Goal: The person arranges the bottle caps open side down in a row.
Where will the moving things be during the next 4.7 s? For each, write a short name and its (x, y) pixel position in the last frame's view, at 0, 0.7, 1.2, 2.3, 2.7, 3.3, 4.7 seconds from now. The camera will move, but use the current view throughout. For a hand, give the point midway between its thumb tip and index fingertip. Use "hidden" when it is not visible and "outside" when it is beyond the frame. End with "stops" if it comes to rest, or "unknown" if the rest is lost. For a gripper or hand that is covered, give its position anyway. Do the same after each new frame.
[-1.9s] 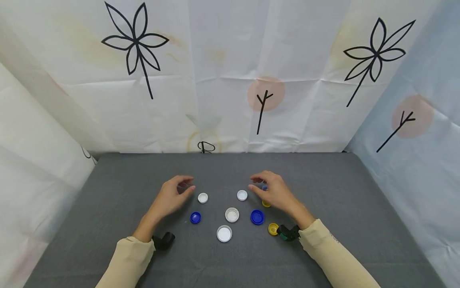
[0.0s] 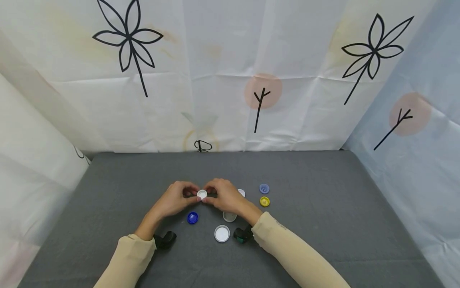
small white printed bottle cap: (202, 194) (216, 187) (225, 184) (227, 182) (227, 182) (226, 181) (204, 171)
left hand: (199, 196) (214, 189) (220, 186) (223, 184) (223, 183) (224, 182) (202, 174)
right hand: (201, 197) (214, 190) (223, 188) (229, 184) (229, 184) (229, 183) (204, 174)

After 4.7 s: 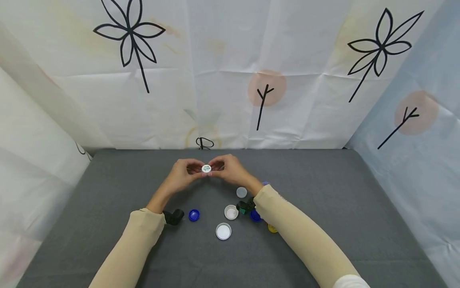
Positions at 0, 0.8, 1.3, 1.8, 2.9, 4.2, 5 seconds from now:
small dark blue bottle cap: (194, 215) (194, 215) (194, 215) (194, 215) (194, 215) (212, 191) (226, 179)
left hand: (204, 171) (197, 171) (196, 173) (194, 175) (188, 211) (209, 195) (222, 180)
right hand: (206, 171) (198, 171) (198, 173) (198, 173) (195, 219) (210, 195) (224, 182)

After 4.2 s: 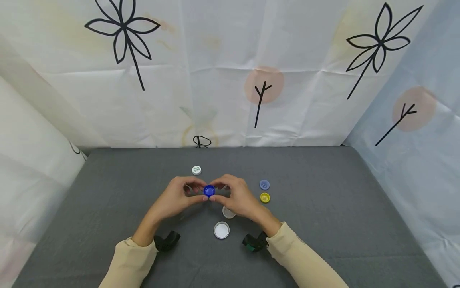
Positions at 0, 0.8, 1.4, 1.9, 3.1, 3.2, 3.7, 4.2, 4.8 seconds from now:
small dark blue bottle cap: (209, 190) (224, 178) (227, 177) (227, 175) (225, 177) (224, 177) (217, 173) (213, 170) (210, 168)
left hand: (206, 194) (220, 178) (222, 177) (223, 177) (223, 180) (222, 180) (214, 176) (210, 172) (208, 171)
right hand: (208, 194) (222, 181) (226, 178) (229, 176) (226, 179) (225, 179) (217, 175) (212, 171) (210, 171)

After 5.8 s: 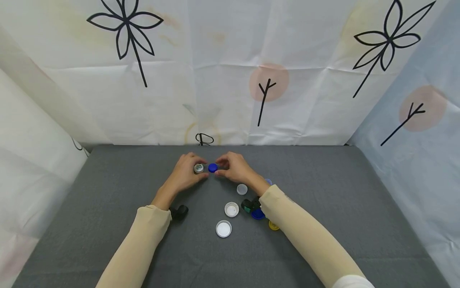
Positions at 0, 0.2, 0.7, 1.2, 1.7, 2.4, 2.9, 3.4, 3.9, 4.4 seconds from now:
large white bottle cap: (224, 229) (224, 229) (224, 229) (224, 229) (224, 229) (225, 228) (229, 212) (233, 191) (234, 178) (233, 175)
left hand: (206, 170) (206, 173) (216, 192) (220, 214) (220, 228) (221, 231) (225, 215) (229, 195) (229, 179) (226, 176)
right hand: (214, 169) (216, 172) (226, 193) (233, 218) (231, 234) (229, 232) (230, 217) (234, 196) (233, 182) (236, 176)

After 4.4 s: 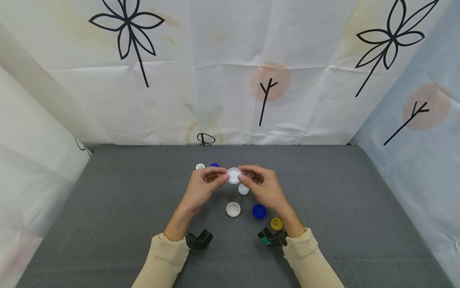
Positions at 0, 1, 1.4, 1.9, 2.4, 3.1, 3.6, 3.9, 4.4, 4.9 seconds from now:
large white bottle cap: (234, 175) (235, 176) (235, 177) (234, 178) (235, 181) (232, 170) (231, 166) stops
left hand: (227, 175) (230, 177) (230, 178) (231, 179) (233, 183) (230, 172) (229, 167) (228, 168) stops
right hand: (237, 175) (239, 178) (237, 179) (237, 181) (236, 183) (233, 173) stops

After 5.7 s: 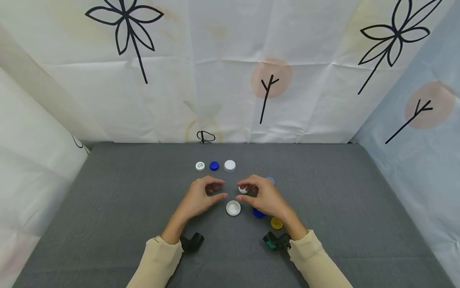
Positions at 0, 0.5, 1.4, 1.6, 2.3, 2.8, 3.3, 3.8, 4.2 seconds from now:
large off-white bottle cap: (233, 208) (233, 208) (233, 208) (233, 208) (234, 203) (236, 194) (236, 183) (235, 174) (234, 175)
left hand: (224, 191) (225, 197) (229, 207) (229, 209) (231, 206) (232, 196) (231, 185) (228, 175) (227, 174)
right hand: (235, 193) (235, 201) (234, 210) (234, 210) (233, 207) (235, 198) (235, 186) (235, 177) (234, 178)

